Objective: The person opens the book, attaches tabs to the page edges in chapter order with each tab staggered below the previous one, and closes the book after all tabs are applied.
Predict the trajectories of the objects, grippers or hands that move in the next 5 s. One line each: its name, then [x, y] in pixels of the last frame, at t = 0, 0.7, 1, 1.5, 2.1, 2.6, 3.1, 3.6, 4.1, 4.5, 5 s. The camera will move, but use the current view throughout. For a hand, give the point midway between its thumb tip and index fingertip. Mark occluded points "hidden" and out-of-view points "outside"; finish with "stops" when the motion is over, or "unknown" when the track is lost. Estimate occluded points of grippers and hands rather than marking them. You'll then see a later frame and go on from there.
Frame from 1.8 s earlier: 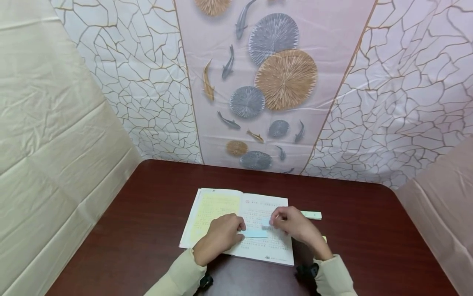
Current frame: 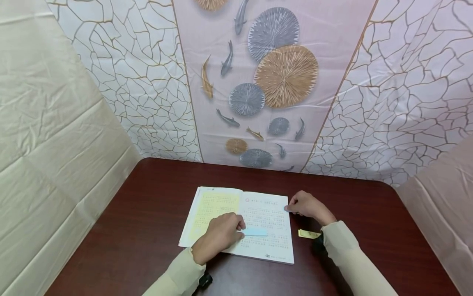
blue sticky tab pad: [255, 232] [255, 232] [255, 233] [255, 233] [249, 234] [269, 221] [299, 195] [303, 197] [307, 199] stops
single blue sticky tab: [288, 209] [292, 210] [294, 211] stops
right hand: [292, 211] [292, 208] [290, 213] [274, 216] [257, 232] [277, 222] [302, 196] [306, 196] [286, 204] [283, 210] [278, 234]

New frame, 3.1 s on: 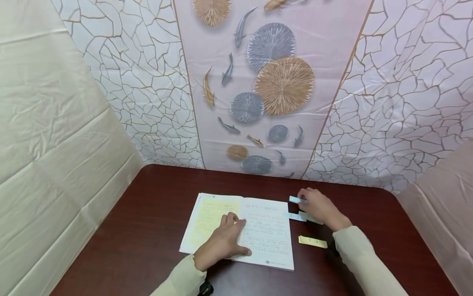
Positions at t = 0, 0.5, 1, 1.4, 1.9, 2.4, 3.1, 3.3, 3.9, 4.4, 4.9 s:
single blue sticky tab: [296, 216] [296, 216] [296, 216] [296, 216] [296, 216] [296, 216] [297, 210] [286, 194] [241, 173] [191, 200] [189, 204]
left hand: [253, 235] [253, 235] [253, 235] [253, 235] [253, 234] [252, 235] [255, 240] [265, 240] [229, 221] [198, 237] [219, 224]
right hand: [302, 201] [306, 201] [286, 209] [283, 216] [278, 239] [276, 240] [294, 221] [296, 223] [247, 232] [276, 245] [282, 250]

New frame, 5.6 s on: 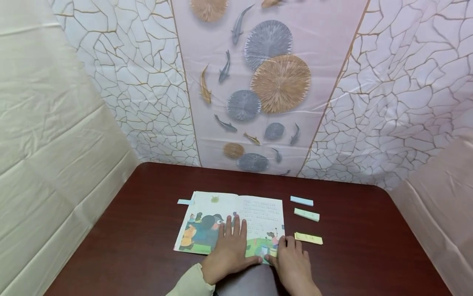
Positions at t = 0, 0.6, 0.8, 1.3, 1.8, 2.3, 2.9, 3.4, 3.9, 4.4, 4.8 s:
left hand: [258, 238] [257, 237] [256, 234] [248, 216] [225, 200] [196, 220] [214, 220] [232, 230] stops
right hand: [278, 247] [285, 233] [288, 227] [283, 217] [242, 231] [236, 241] [236, 250] [239, 249] [277, 222] [276, 226] [283, 206]

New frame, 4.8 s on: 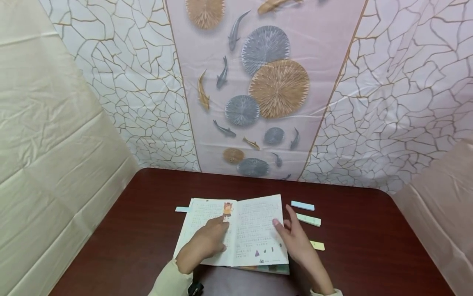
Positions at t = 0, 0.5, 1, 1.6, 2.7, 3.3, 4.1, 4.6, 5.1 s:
left hand: [232, 236] [241, 238] [245, 219] [221, 215] [217, 228] [233, 238] unknown
right hand: [284, 211] [284, 219] [253, 227] [237, 237] [231, 250] [236, 252] [275, 222] [273, 225] [286, 205]

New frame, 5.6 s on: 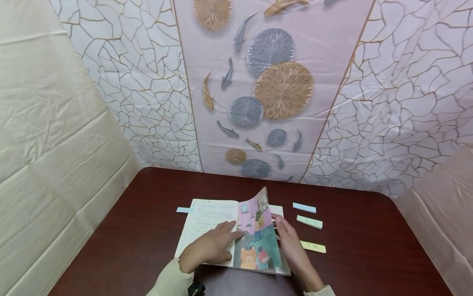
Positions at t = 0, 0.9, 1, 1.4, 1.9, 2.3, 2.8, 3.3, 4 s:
left hand: [243, 242] [207, 219] [201, 219] [198, 227] [229, 234] [235, 237] stops
right hand: [275, 214] [241, 232] [238, 236] [233, 244] [237, 243] [240, 243] [277, 225] [278, 228] [284, 210]

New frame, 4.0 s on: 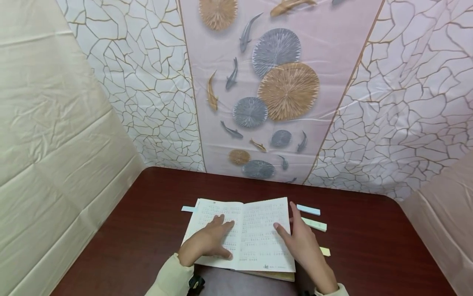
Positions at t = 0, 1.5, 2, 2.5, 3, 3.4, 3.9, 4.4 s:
left hand: [238, 238] [211, 212] [203, 221] [223, 227] [239, 236] stops
right hand: [288, 212] [236, 232] [236, 241] [240, 240] [240, 241] [244, 239] [281, 227] [281, 229]

